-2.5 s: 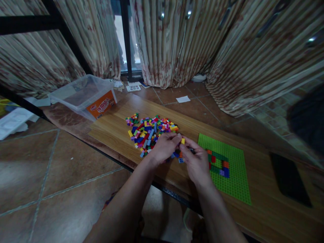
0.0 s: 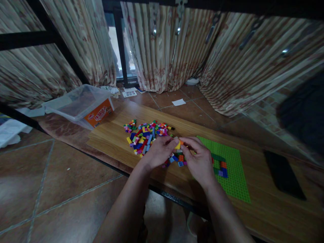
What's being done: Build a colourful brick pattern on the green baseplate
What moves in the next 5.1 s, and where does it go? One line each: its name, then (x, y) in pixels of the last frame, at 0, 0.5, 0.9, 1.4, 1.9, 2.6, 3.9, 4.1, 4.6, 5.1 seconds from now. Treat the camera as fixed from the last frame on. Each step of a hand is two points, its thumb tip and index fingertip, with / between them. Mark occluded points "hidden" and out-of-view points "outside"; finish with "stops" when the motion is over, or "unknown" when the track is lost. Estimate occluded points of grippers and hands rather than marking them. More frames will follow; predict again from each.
long yellow brick: (178, 145) (182, 150) (183, 146) (184, 146) (180, 146) hidden (227, 161) (218, 161) stops
left hand: (181, 140)/(176, 149) (182, 144)/(182, 154) (178, 140)/(182, 145) (184, 147)/(181, 155) (167, 138)/(171, 138) (189, 144)/(183, 155) (197, 155)/(199, 155) (199, 156)/(200, 156) (197, 156)/(197, 156) (196, 156)/(197, 156)
right hand: (182, 146)/(178, 139) (184, 144)/(182, 143) (187, 143)/(186, 142) (186, 143)/(185, 142) (184, 143)/(183, 142) (184, 145)/(183, 143) (230, 163)/(228, 160) (221, 162)/(220, 159) (219, 162)/(220, 158) (218, 162)/(218, 159)

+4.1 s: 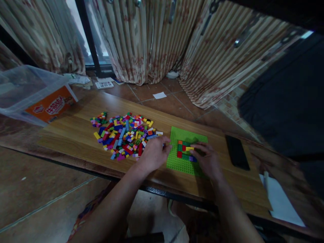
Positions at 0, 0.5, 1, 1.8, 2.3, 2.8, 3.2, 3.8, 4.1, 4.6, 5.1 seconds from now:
left hand: (170, 146)/(172, 145) (169, 146)/(170, 146) (168, 146)/(170, 146) (167, 147)/(169, 148) (170, 148)/(171, 139) (171, 143)/(172, 141) (171, 143)/(172, 142) (173, 146)/(174, 145) (173, 139)/(173, 143) (171, 137)/(171, 141) (173, 140)/(171, 143)
right hand: (191, 149)/(191, 147) (190, 149)/(191, 146) (189, 150)/(190, 146) (189, 145)/(193, 141) (194, 143)/(195, 140) (194, 146)/(194, 147) (191, 148)/(188, 151) (191, 148)/(187, 152) (195, 147)/(193, 149) (195, 146)/(195, 144) (191, 149)/(189, 148)

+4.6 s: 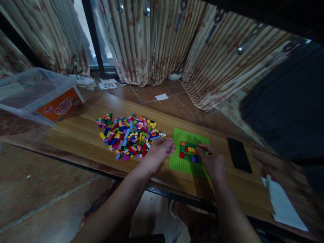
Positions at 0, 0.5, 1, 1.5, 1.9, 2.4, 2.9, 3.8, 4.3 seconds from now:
left hand: (175, 139)/(175, 143) (176, 142)/(175, 144) (176, 142)/(175, 144) (173, 143)/(174, 144) (174, 144)/(174, 145) (174, 143)/(174, 145) (176, 144)/(175, 146) (179, 144)/(177, 147) (169, 139)/(173, 140)
right hand: (198, 147)/(197, 146) (193, 151)/(191, 150) (192, 151)/(190, 149) (194, 150)/(193, 149) (190, 154)/(189, 153) (190, 152)/(189, 153) (189, 151)/(189, 155) (195, 149)/(194, 152) (196, 147)/(193, 146)

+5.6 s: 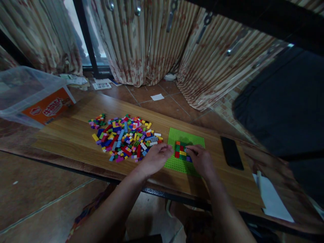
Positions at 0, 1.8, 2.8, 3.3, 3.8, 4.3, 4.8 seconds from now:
square orange brick: hidden hidden (154, 151) (154, 151) (154, 149) (154, 147) (190, 144)
right hand: (187, 149)/(184, 149) (205, 141)/(203, 140) (160, 147)/(156, 144) (158, 149)/(155, 148) (153, 153)/(153, 149) (153, 148)/(154, 147) (189, 146)/(189, 145)

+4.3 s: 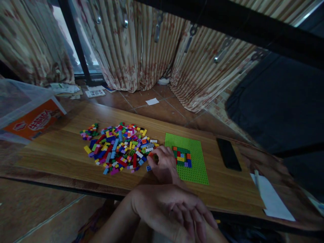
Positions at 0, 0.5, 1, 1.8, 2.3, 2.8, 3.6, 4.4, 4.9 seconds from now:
square orange brick: (150, 155) (186, 150) (186, 156) (186, 158) (186, 158) (162, 163) (154, 164) stops
lime green brick: hidden (157, 157) (157, 157) (157, 157) (157, 157) (157, 157) (156, 157) (194, 151) (186, 155)
left hand: outside/(221, 232) outside/(222, 229) outside/(221, 224) outside/(219, 223) outside/(218, 222) outside/(221, 232) outside/(215, 224) outside/(217, 222) outside/(215, 219)
right hand: (149, 156)/(150, 156) (186, 152)/(185, 150) (186, 157)/(185, 156) (187, 160)/(186, 158) (186, 160)/(186, 158) (163, 166)/(162, 165) (157, 159)/(151, 156) (193, 151)/(192, 148) (186, 157)/(184, 152)

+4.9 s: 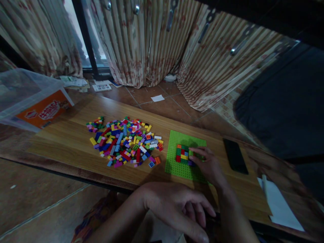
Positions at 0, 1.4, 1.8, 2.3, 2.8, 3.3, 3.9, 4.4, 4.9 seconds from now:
left hand: outside/(219, 221) outside/(213, 218) outside/(213, 218) outside/(211, 219) outside/(210, 216) outside/(208, 215) outside/(208, 216) outside/(209, 221) outside/(208, 218)
right hand: (191, 156)/(189, 150) (195, 151)/(196, 148) (191, 152)/(194, 149) (191, 152)/(193, 149) (193, 150)/(193, 149) (190, 151)/(192, 150) (195, 146)/(194, 146) (162, 151)/(161, 150) (167, 150)/(165, 148)

